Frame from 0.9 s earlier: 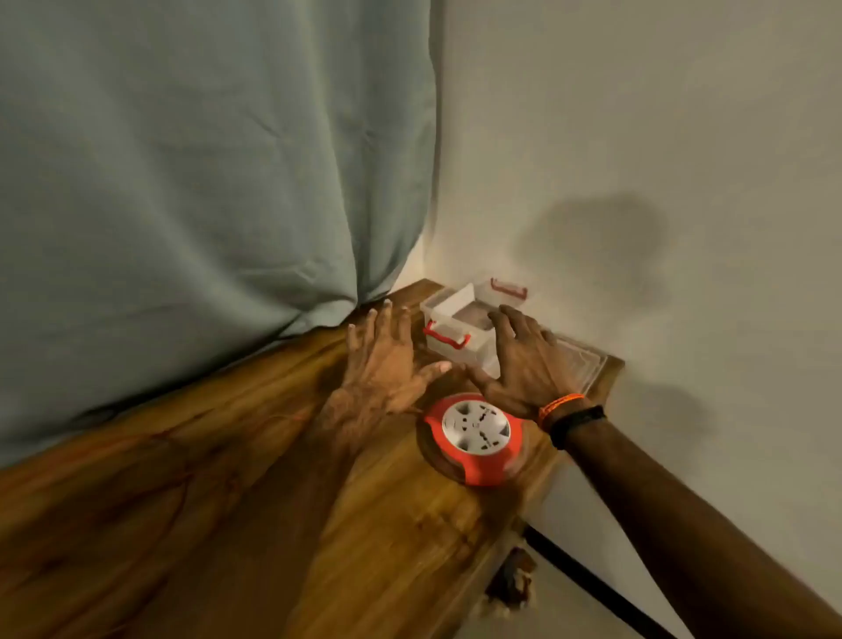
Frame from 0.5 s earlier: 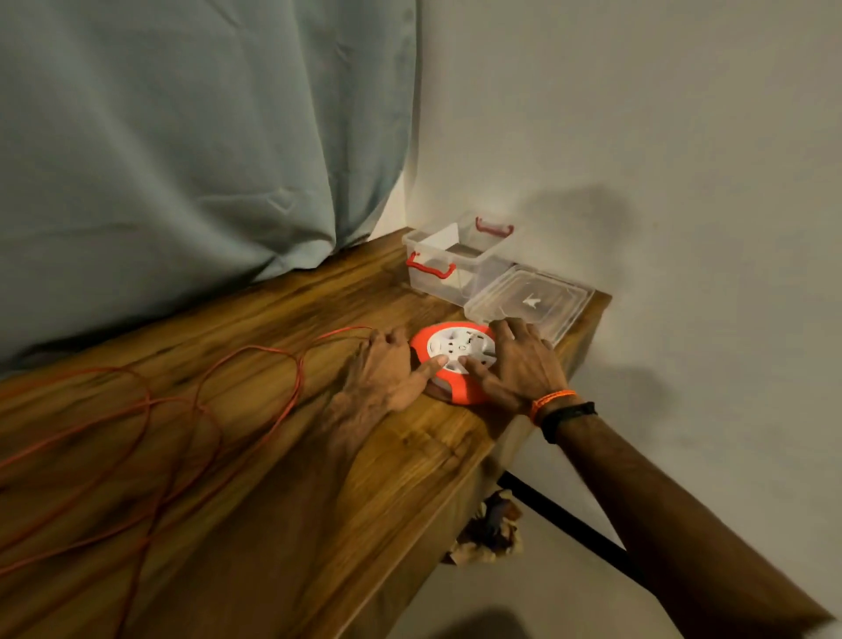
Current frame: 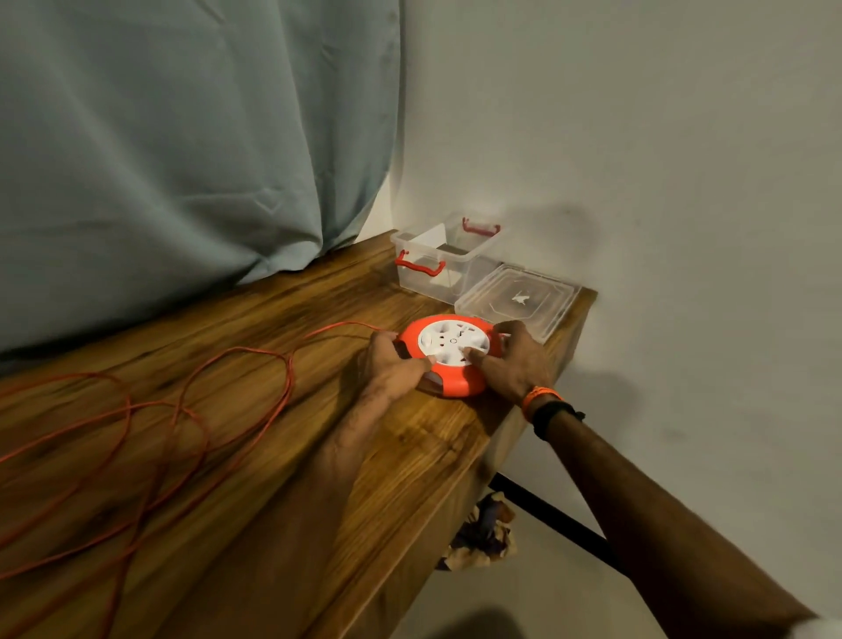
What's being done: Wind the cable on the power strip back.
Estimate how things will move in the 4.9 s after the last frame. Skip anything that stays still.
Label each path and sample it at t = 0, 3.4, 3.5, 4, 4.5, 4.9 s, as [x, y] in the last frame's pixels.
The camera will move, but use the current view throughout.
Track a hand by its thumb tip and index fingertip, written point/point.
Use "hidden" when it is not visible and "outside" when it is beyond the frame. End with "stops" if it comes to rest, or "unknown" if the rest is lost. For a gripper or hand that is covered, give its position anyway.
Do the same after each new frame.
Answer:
round orange and white power strip reel with cable: [451, 352] [435, 308] stops
left hand: [435, 359]/[395, 337] [399, 295]/[439, 282] stops
right hand: [463, 346]/[498, 326] [460, 332]/[472, 333] [446, 302]/[467, 309] [433, 325]/[418, 275] [438, 301]/[454, 324] [437, 325]/[430, 274]

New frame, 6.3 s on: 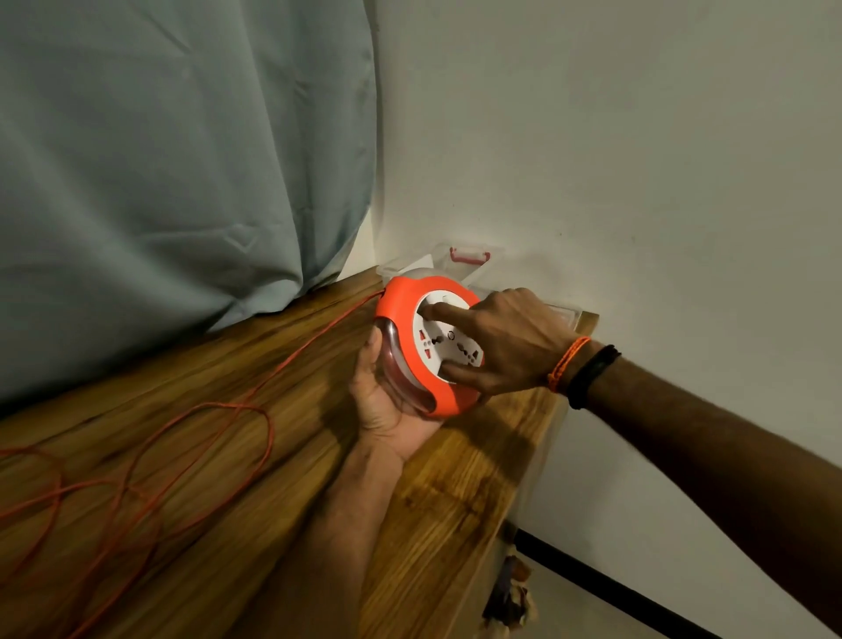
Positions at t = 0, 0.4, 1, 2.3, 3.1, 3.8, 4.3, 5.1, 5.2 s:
right hand: [436, 362]/[422, 303] [439, 315]/[452, 347] [437, 361]/[425, 301] [432, 312]/[451, 326] [430, 359]/[424, 295] [452, 310]/[468, 331] [433, 360]/[423, 296] [445, 347]/[450, 305] [439, 357]/[435, 301]

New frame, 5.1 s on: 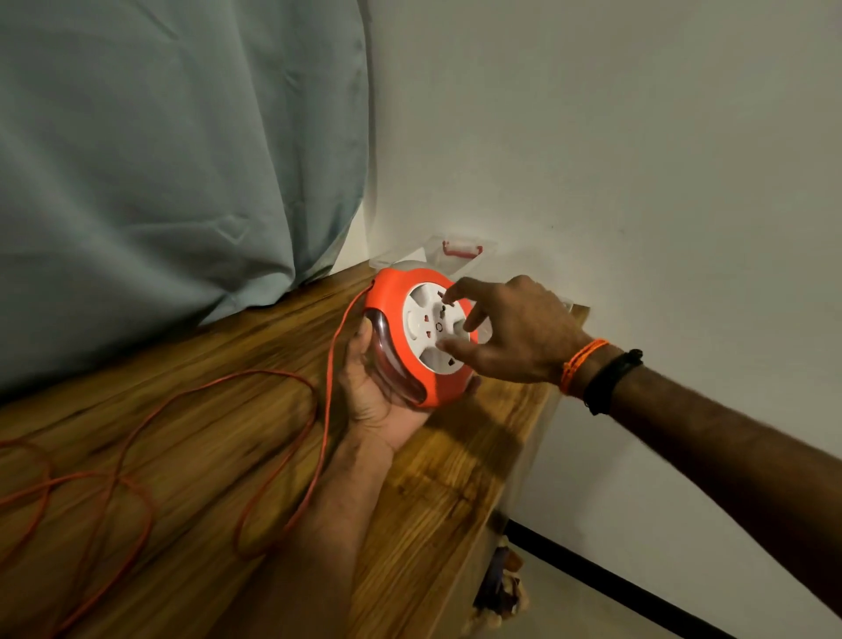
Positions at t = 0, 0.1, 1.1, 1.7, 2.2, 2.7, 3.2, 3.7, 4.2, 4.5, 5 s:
right hand: [437, 336]/[442, 295] [431, 346]/[426, 291] [439, 323]/[451, 294] [438, 299]/[444, 324] [441, 317]/[453, 305] [418, 342]/[421, 287] [451, 304]/[460, 337] [431, 351]/[422, 291] [439, 307]/[450, 335] [445, 332]/[461, 313] [432, 352]/[427, 295]

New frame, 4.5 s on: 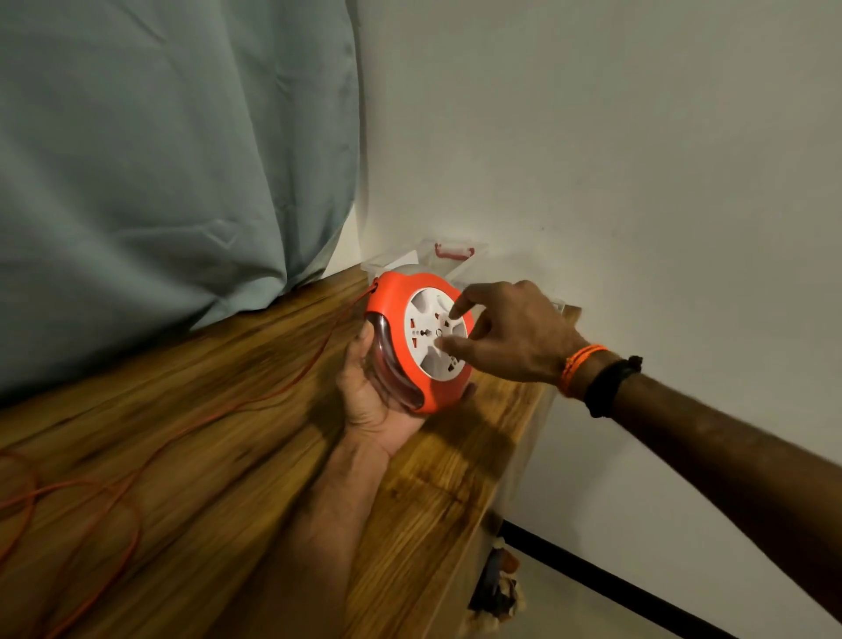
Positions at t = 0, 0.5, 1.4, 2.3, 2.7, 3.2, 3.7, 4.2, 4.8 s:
right hand: [436, 335]/[452, 316] [424, 355]/[419, 298] [436, 357]/[425, 296] [439, 317]/[458, 328] [428, 355]/[416, 293] [432, 307]/[439, 332] [427, 357]/[418, 295] [417, 306]/[439, 319] [435, 339]/[436, 297]

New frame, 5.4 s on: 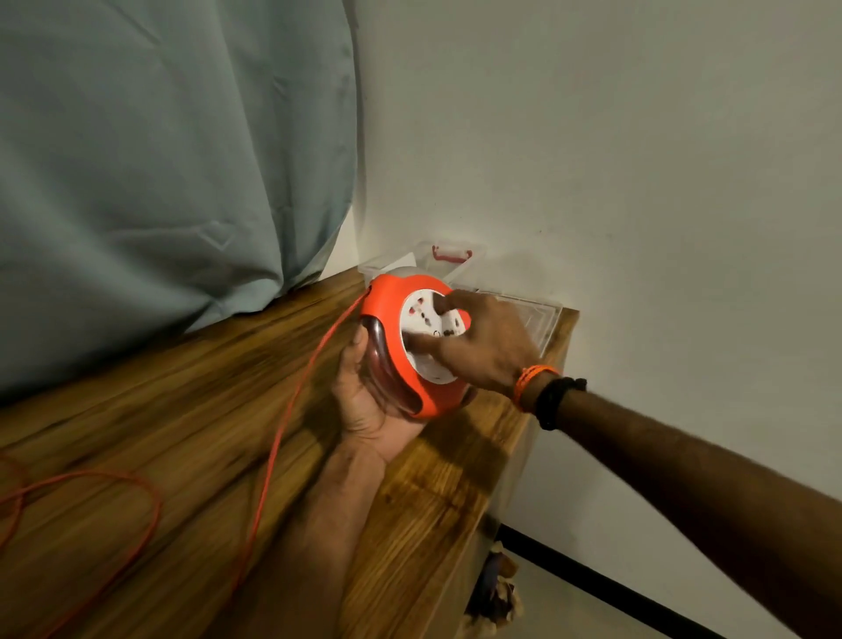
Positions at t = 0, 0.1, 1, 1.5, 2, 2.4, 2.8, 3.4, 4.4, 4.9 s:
right hand: [410, 326]/[432, 316] [428, 307]/[432, 342] [413, 353]/[409, 292] [435, 319]/[438, 335] [424, 353]/[421, 300] [415, 353]/[415, 299] [430, 312]/[447, 335] [422, 356]/[411, 296] [436, 327]/[446, 310] [420, 352]/[416, 295]

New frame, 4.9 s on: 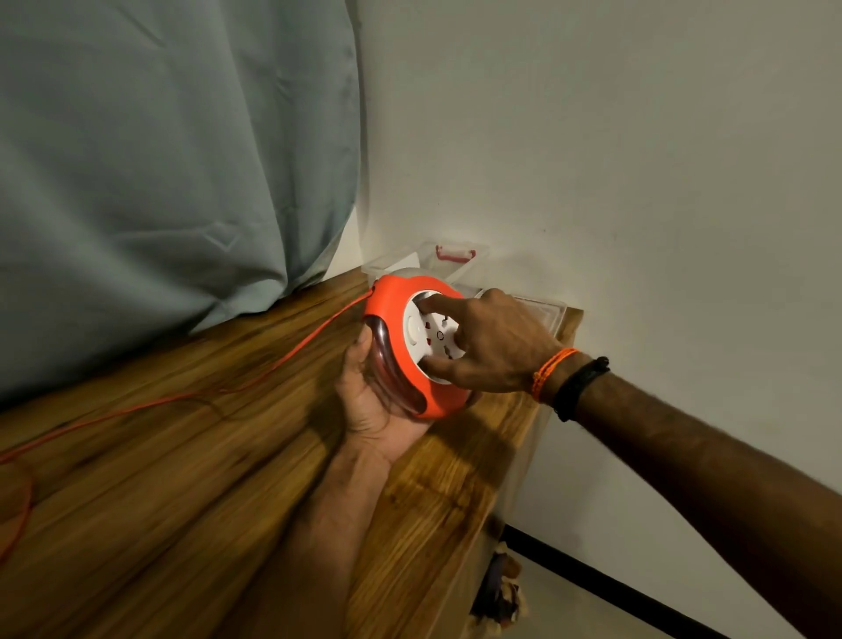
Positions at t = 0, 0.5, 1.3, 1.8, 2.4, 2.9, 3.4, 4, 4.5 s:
left hand: [383, 325]/[424, 310] [394, 326]/[437, 311] [380, 328]/[426, 310] [395, 330]/[440, 313] [387, 329]/[433, 310] [401, 331]/[442, 311] [387, 328]/[425, 309] [384, 330]/[425, 307] [392, 331]/[431, 310]
right hand: [424, 353]/[420, 296] [449, 315]/[448, 334] [414, 348]/[415, 292] [442, 319]/[445, 337] [418, 350]/[418, 294] [436, 312]/[444, 339] [435, 326]/[446, 313] [422, 338]/[437, 312] [425, 318]/[445, 342]

